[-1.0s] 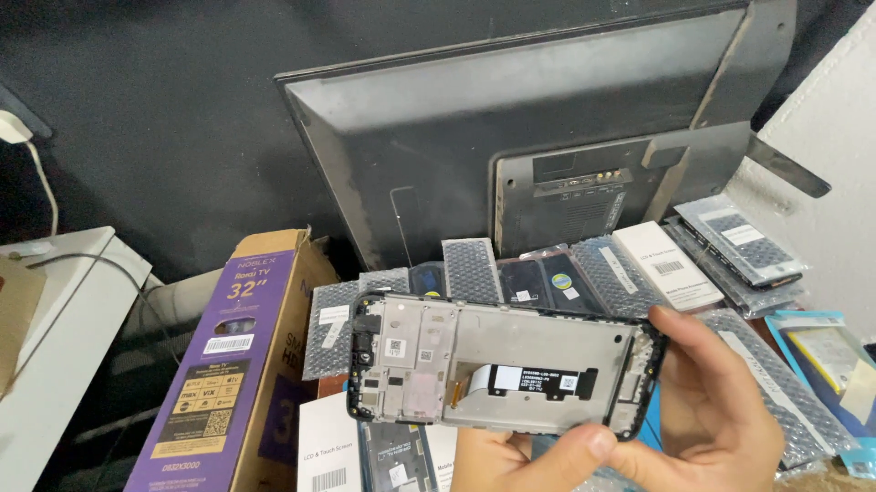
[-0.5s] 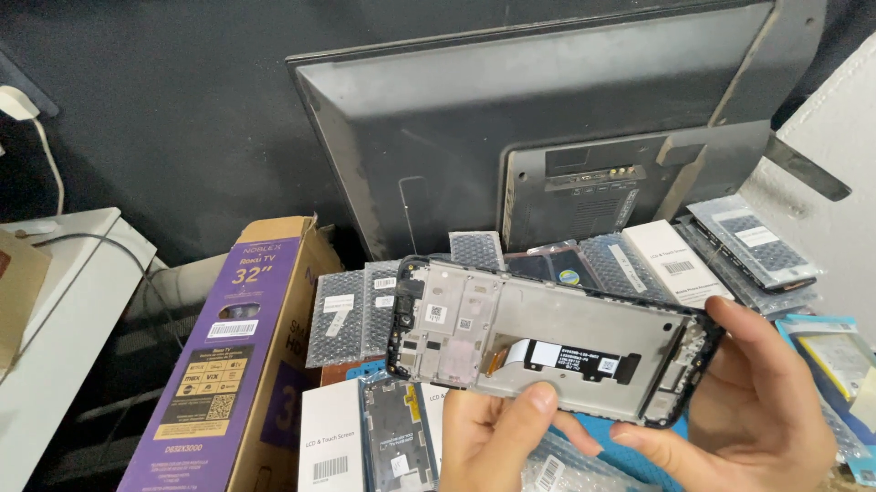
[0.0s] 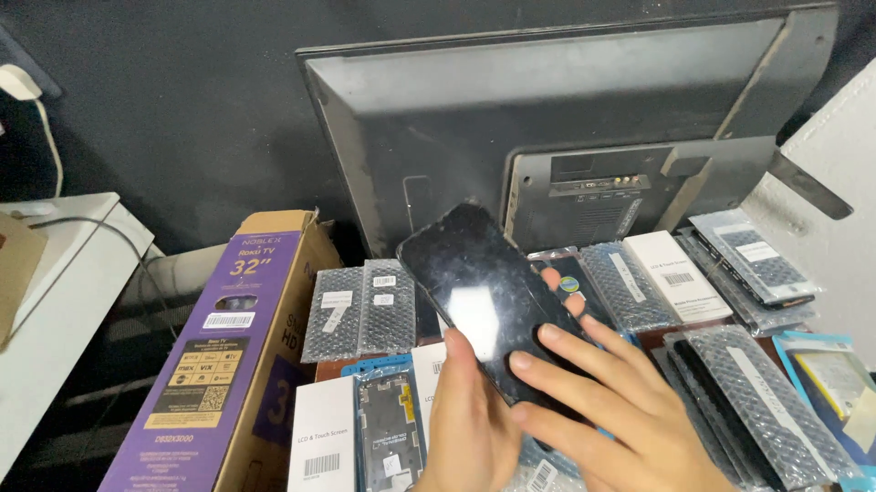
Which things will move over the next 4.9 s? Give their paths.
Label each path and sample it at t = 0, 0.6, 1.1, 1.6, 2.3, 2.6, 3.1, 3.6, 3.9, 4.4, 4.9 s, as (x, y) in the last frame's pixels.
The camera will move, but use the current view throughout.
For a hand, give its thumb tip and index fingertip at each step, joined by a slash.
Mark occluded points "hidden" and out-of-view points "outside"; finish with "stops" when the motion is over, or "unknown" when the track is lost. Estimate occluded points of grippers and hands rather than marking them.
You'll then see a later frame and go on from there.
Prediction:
phone screen assembly with metal frame: (495, 312) (534, 346) (546, 348) (588, 365) (628, 390) (592, 320) (616, 337) (625, 342) (610, 339) (583, 323) (592, 321)
left hand: (450, 337)/(540, 283) (462, 329)/(503, 365) (481, 363)/(509, 399) (511, 373)/(579, 420) (571, 443)/(542, 269) (560, 411)/(487, 296) (542, 414)/(490, 289) (541, 413)/(492, 296) (521, 354)/(478, 296) (607, 369)/(496, 345) (527, 334)/(542, 339)
right hand: (561, 441)/(518, 412) (533, 482)/(524, 392) (545, 433)/(629, 308) (629, 415)/(643, 407) (682, 379)/(658, 355) (664, 345)/(729, 240) (687, 398)/(781, 256) (684, 403)/(789, 264) (652, 405)/(793, 279) (608, 376)/(749, 322) (606, 366)/(733, 335)

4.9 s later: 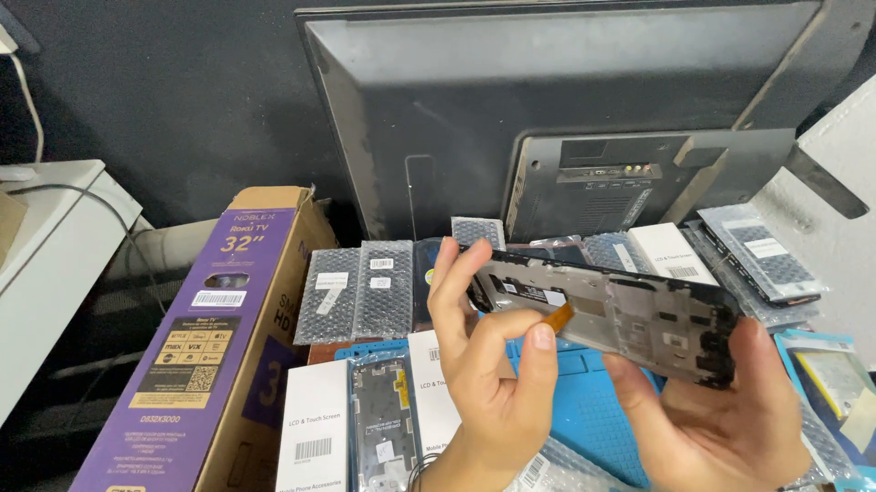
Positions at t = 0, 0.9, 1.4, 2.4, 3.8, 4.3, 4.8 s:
phone screen assembly with metal frame: (602, 314) (592, 299) (589, 328) (584, 337) (717, 307) hidden hidden
clear bubble wrap sleeve: (572, 474) (572, 474) (572, 474) (572, 474) (580, 449) (550, 359) (502, 306)
left hand: (535, 327)/(548, 333) (557, 303)/(536, 285) (567, 331)/(537, 350) (574, 336)/(569, 329) outside/(576, 408) (548, 390)/(523, 312) (451, 257)/(502, 268)
right hand: (611, 361)/(752, 336) (611, 353)/(725, 292) (642, 340)/(690, 257) (632, 352)/(676, 271) (797, 317)/(863, 330) unknown

